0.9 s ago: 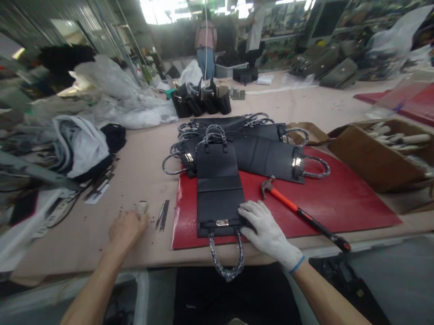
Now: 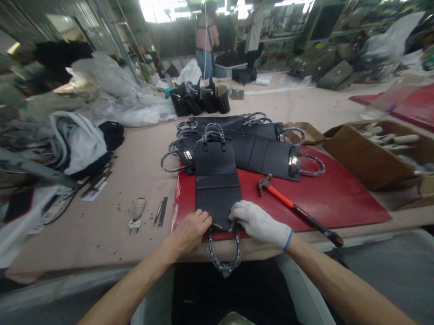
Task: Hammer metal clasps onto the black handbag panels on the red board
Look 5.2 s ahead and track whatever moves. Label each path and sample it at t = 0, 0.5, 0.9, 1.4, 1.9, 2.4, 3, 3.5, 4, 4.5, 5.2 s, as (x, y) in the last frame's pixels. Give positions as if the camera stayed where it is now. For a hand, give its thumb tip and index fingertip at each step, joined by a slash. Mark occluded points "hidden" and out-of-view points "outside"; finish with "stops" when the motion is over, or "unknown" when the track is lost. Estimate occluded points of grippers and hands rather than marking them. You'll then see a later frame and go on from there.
flat dark metal punch: (163, 211) (163, 211) (163, 211) (163, 211) (163, 211) (163, 211) (167, 206) (161, 204) (181, 214) (209, 217) (210, 217)
left hand: (201, 224)/(208, 227) (195, 226)/(206, 229) (198, 230)/(209, 223) (204, 235)/(215, 224) (191, 226)/(198, 217) (157, 205)/(157, 209) (163, 214)/(161, 217) (168, 207)/(162, 207) (188, 217)/(186, 213) (212, 219)/(215, 215) (213, 219)/(216, 215)
right hand: (240, 218)/(231, 222) (243, 228)/(230, 230) (240, 234)/(230, 216) (238, 231)/(232, 208) (235, 224)/(232, 206) (234, 223)/(232, 205) (235, 228)/(232, 207) stops

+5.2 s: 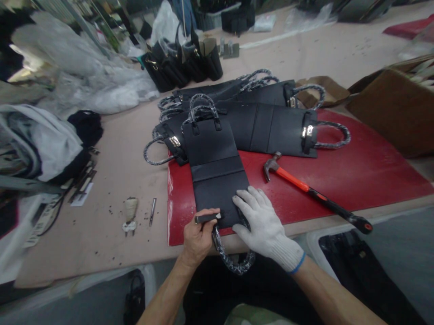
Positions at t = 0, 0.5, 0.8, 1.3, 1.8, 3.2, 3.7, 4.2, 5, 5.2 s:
claw hammer with orange and black handle: (309, 190) (309, 190) (309, 190) (306, 189) (300, 208) hidden (292, 196) stops
flat dark metal punch: (207, 218) (211, 218) (216, 217) (219, 214) (221, 210) hidden (217, 214) (213, 219) (204, 216) (210, 216)
left hand: (213, 218)/(215, 212) (215, 218)/(219, 213) (218, 217)/(222, 212) (219, 216)/(224, 212) (220, 215)/(226, 211) (263, 185)/(261, 175) (220, 217)/(227, 214) (218, 219)/(221, 216) (212, 215)/(213, 211) (217, 216)/(219, 212)
right hand: (239, 223)/(233, 200) (239, 224)/(233, 200) (244, 221)/(239, 198) (311, 195)/(310, 189) (298, 230)/(288, 228) unknown

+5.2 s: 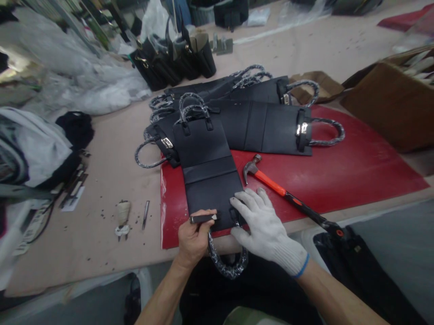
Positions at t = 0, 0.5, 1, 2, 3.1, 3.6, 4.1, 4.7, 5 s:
claw hammer with orange and black handle: (286, 194) (286, 194) (286, 194) (287, 192) (351, 235) (291, 224) (282, 187) (285, 192) (285, 192)
flat dark metal punch: (203, 218) (206, 218) (210, 218) (217, 217) (219, 212) (221, 217) (220, 212) (166, 199) (139, 205)
left hand: (210, 218)/(212, 213) (213, 218)/(216, 214) (215, 217)/(218, 213) (218, 218)/(223, 214) (219, 217)/(225, 211) (220, 217)/(226, 215) (220, 216)/(225, 212) (177, 201)/(177, 197) (141, 213)/(145, 211)
right hand: (237, 226)/(231, 201) (237, 226)/(232, 201) (236, 226)/(231, 201) (288, 202)/(289, 188) (311, 265)/(300, 256) (299, 237)/(296, 233) (270, 194)/(270, 180) (236, 214)/(227, 200) (235, 211)/(227, 199)

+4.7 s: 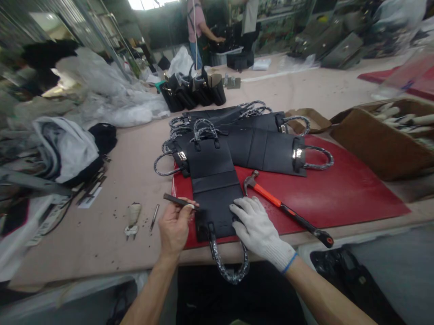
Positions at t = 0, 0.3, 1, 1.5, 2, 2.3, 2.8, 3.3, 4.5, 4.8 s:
claw hammer with orange and black handle: (281, 207) (281, 207) (281, 207) (281, 207) (281, 207) (281, 207) (281, 207) (281, 203) (277, 246) (289, 211)
flat dark metal punch: (179, 201) (150, 208) (149, 203) (148, 206) stops
thin silver hole punch: (154, 218) (154, 218) (154, 218) (158, 206) (210, 211) (213, 214) (216, 217) (220, 220) stops
left hand: (189, 204)/(188, 201) (151, 216)/(153, 214) (155, 212)/(153, 216) (164, 205)/(162, 209) (212, 211)/(213, 212) (213, 214)/(215, 214) (218, 220)/(222, 219) (221, 222)/(225, 221) stops
right hand: (237, 221)/(230, 209) (237, 219)/(230, 207) (235, 218)/(229, 206) (236, 220)/(229, 208) (236, 221)/(229, 208) (237, 221)/(230, 208) (250, 215)/(244, 204) (286, 210)/(284, 202) (278, 244)/(281, 248) (288, 212)/(291, 212)

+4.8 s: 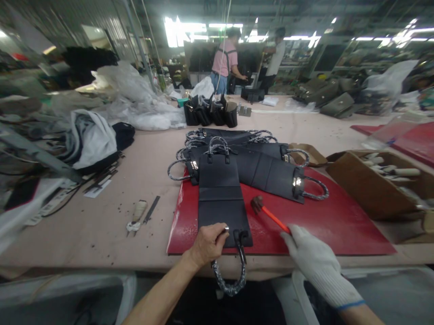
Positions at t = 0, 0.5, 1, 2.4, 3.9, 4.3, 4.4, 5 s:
black handbag panel with handles: (220, 196) (220, 196) (220, 196) (238, 224) hidden hidden hidden hidden
thin silver hole punch: (226, 229) (224, 235) (159, 209) (159, 217) stops
left hand: (226, 232)/(228, 234) (223, 228)/(226, 230) (162, 211)/(160, 211) (212, 232)/(215, 230) unknown
right hand: (286, 232)/(288, 234) (239, 237)/(233, 223) (237, 240)/(233, 222) unknown

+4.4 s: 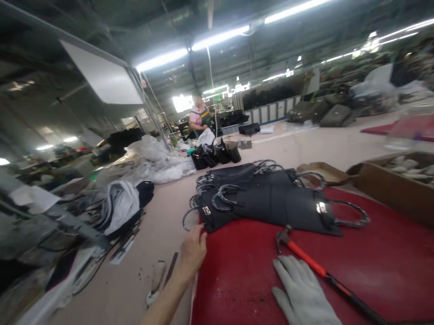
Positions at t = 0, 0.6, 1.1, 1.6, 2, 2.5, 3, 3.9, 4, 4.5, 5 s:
tape-wrapped pronged punch: (157, 281) (157, 281) (157, 281) (157, 281) (157, 281) (157, 281) (157, 281) (157, 281) (156, 275) (154, 273) (191, 283)
black handbag panel with handles: (275, 203) (275, 203) (275, 203) (263, 198) (244, 222) (237, 238) stops
left hand: (202, 233)/(206, 227) (239, 208)/(241, 205) (354, 238)/(359, 228) (332, 219)/(341, 216) (259, 291)/(271, 300) outside outside (152, 281)/(151, 280) (154, 276)/(149, 280) (159, 280)/(153, 280) (201, 284)/(198, 275)
right hand: (281, 282)/(275, 262) (279, 299)/(272, 266) (270, 285)/(266, 263) (278, 289)/(272, 266) (285, 285)/(280, 267) (289, 283)/(282, 273) (260, 298)/(246, 267) (267, 295)/(250, 269) (266, 293)/(250, 270) (269, 300)/(248, 270) (266, 301)/(248, 271)

